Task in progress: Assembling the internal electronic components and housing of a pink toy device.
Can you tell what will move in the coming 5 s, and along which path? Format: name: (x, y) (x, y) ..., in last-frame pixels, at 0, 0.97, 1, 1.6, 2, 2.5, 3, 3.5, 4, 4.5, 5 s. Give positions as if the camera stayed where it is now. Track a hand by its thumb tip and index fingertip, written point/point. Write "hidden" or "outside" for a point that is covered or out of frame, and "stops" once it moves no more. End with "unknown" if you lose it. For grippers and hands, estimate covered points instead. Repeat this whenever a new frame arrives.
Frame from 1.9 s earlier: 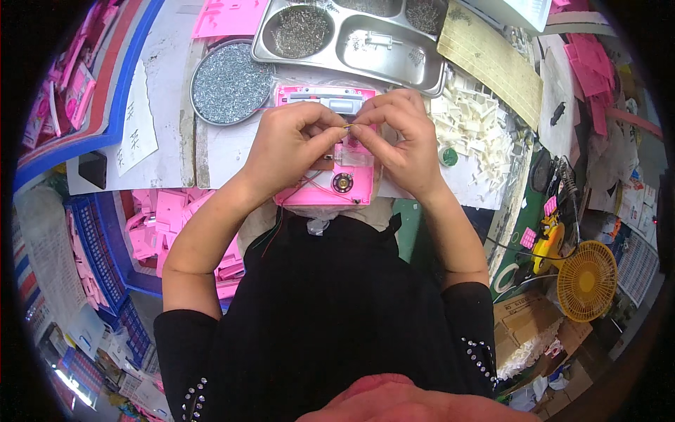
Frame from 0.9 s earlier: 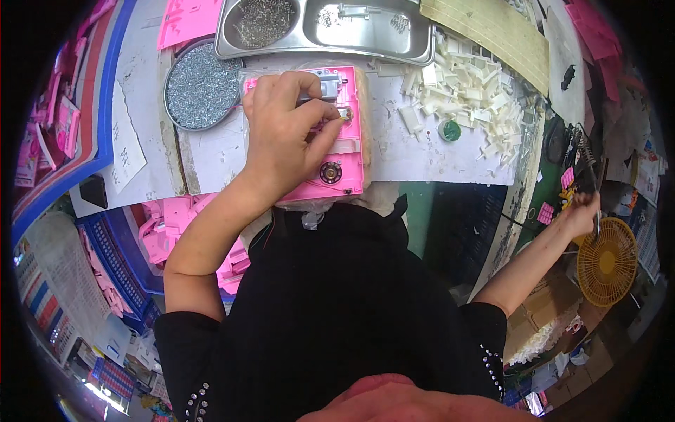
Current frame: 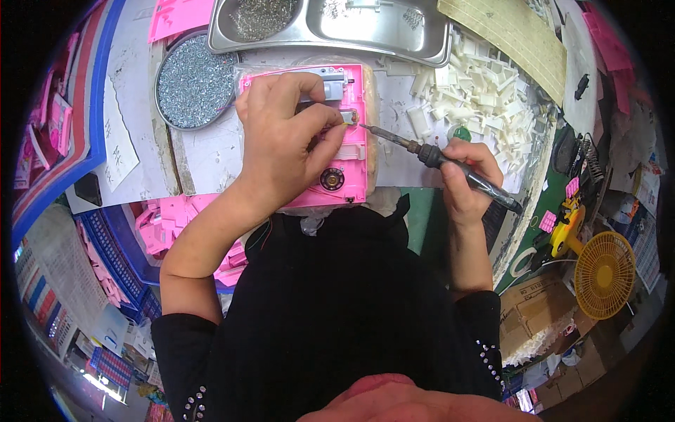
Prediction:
black soldering iron: (443, 161) (453, 166) (454, 167) (468, 167) (468, 164) (453, 159) (447, 159) (452, 163) (440, 164) (444, 168) (455, 168)
left hand: (337, 130)/(333, 120) (336, 130)/(333, 121) (335, 130)/(333, 120) (333, 130)/(332, 120) (333, 129)/(329, 121) (341, 120)/(331, 121) stops
right hand: (439, 166)/(448, 151) (446, 171)/(460, 154) (447, 172)/(461, 154) (446, 173)/(462, 156) (439, 172)/(455, 154) (424, 169)/(439, 152) (420, 168)/(434, 152) (419, 169)/(434, 156) (411, 171)/(424, 161) (417, 176)/(430, 162) (425, 175)/(438, 161)

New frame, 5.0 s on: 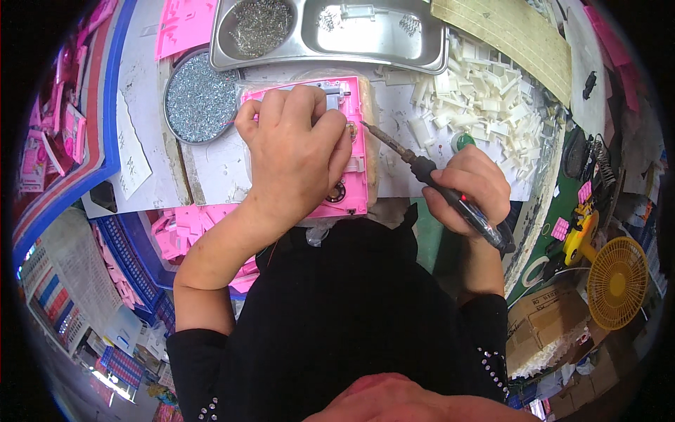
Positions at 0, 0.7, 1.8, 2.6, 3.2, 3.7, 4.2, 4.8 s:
black soldering iron: (437, 181) (443, 182) (387, 116) (340, 97) (421, 145) (395, 175) stops
left hand: (344, 130)/(334, 134) (342, 132)/(332, 136) (294, 119)/(290, 110) (293, 121)/(303, 117) (303, 131)/(296, 130) (299, 129)/(290, 132) stops
right hand: (427, 185)/(438, 171) (430, 184)/(445, 174) (361, 136)/(367, 86) (310, 111)/(296, 67) (401, 150)/(411, 124) (383, 177)/(383, 160) (380, 179)/(376, 161) (381, 177)/(372, 171)

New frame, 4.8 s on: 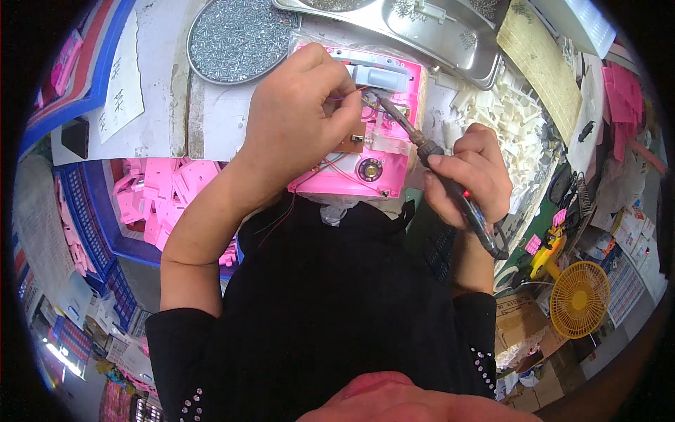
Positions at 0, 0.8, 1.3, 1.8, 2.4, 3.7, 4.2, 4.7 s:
black soldering iron: (441, 167) (434, 159) (437, 158) (440, 158) (458, 172) (439, 158) (440, 161) (454, 170)
right hand: (423, 166)/(430, 158) (416, 161)/(424, 147) (418, 159)/(424, 143) (424, 157)/(433, 140) (443, 174)/(456, 157) (419, 156)/(428, 142) (421, 159)/(430, 143) (439, 170)/(452, 156)

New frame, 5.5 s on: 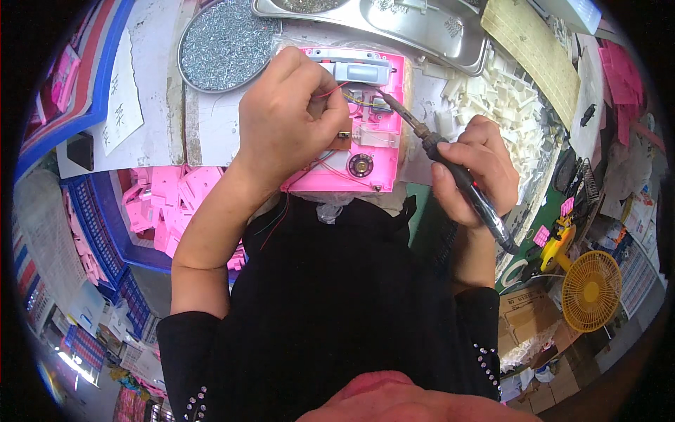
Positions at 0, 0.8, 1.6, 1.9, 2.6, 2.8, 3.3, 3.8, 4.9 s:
black soldering iron: (448, 161) (425, 149) (440, 159) (444, 160) (450, 161) (452, 162) (478, 167) (471, 147) (471, 150)
thin red wire: (341, 85) (338, 87) (340, 84) (341, 84) (340, 83) (341, 83) (320, 85) stops
thin white wire: (333, 169) (333, 169) (333, 169) (333, 169) (333, 169) (333, 169) (358, 149) (380, 131) (371, 122)
left hand: (333, 92)/(327, 92) (334, 88)/(328, 90) (335, 93)/(327, 92) (333, 86)/(326, 89) (333, 86)/(327, 89) (333, 90)/(326, 89) (378, 138)/(377, 124) (380, 133)/(376, 127) (365, 128)/(366, 117)
right hand: (431, 160)/(442, 145) (407, 146)/(412, 130) (420, 155)/(430, 139) (424, 159)/(436, 142) (431, 157)/(443, 141) (434, 158)/(445, 140) (464, 168)/(482, 152) (455, 148)/(473, 130) (453, 149)/(469, 131)

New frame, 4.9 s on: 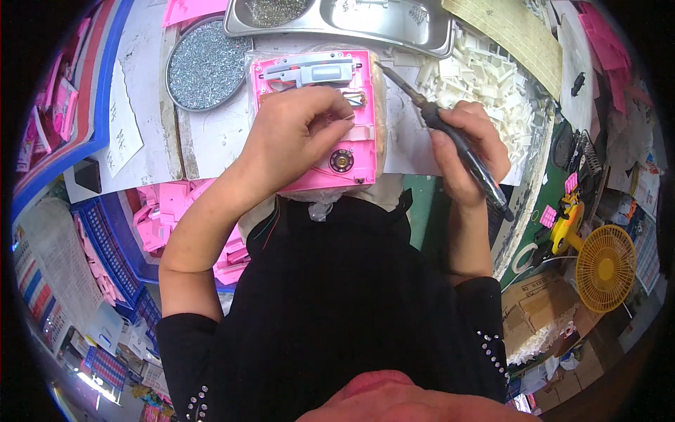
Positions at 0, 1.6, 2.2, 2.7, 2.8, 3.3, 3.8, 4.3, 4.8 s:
black soldering iron: (447, 131) (422, 191) (446, 187) (446, 184) (439, 189) (424, 191) (432, 193) (599, 258) (602, 189)
thin white wire: (349, 119) (345, 150) (346, 151) (345, 149) (346, 151) (348, 153) (349, 152) hidden hidden
left hand: (342, 125)/(341, 115) (332, 148)/(336, 139) (332, 152)/(349, 139) (336, 149)/(338, 140) (337, 150)/(339, 141) (333, 152)/(342, 141) (332, 151)/(343, 140) (322, 144)/(327, 138) (318, 145)/(327, 132)
right hand: (430, 132)/(442, 112) (410, 189)/(410, 174) (439, 192)/(444, 173) (439, 190)/(445, 171) (431, 193)/(436, 177) (414, 192)/(415, 177) (418, 193)/(423, 176) (603, 249)/(601, 251) (596, 197)/(590, 188)

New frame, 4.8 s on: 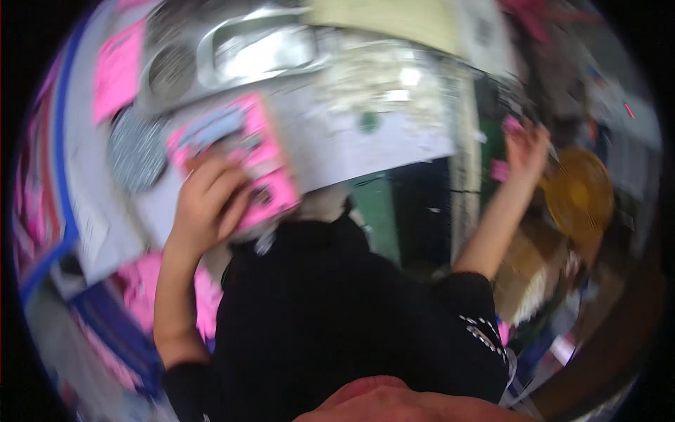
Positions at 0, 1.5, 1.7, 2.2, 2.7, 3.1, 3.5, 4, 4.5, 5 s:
pink plastic back cover: hidden hidden hidden outside outside (529, 18) (212, 125) (222, 137) (237, 162) (234, 166)
left hand: (242, 190)/(244, 176) (241, 159)/(241, 140) (241, 159)/(242, 138) (237, 169)/(240, 155) (235, 174)/(235, 159) (218, 172)/(214, 151) (193, 170)/(180, 109) (210, 173)/(161, 130) (228, 192)/(179, 156) (216, 207)/(188, 177)
right hand: (539, 130)/(531, 125) (258, 133)/(262, 120) (272, 127)/(276, 103) outside outside (584, 75)/(576, 59) outside (277, 144)/(280, 84) (282, 159)/(276, 130) (280, 172)/(266, 139)

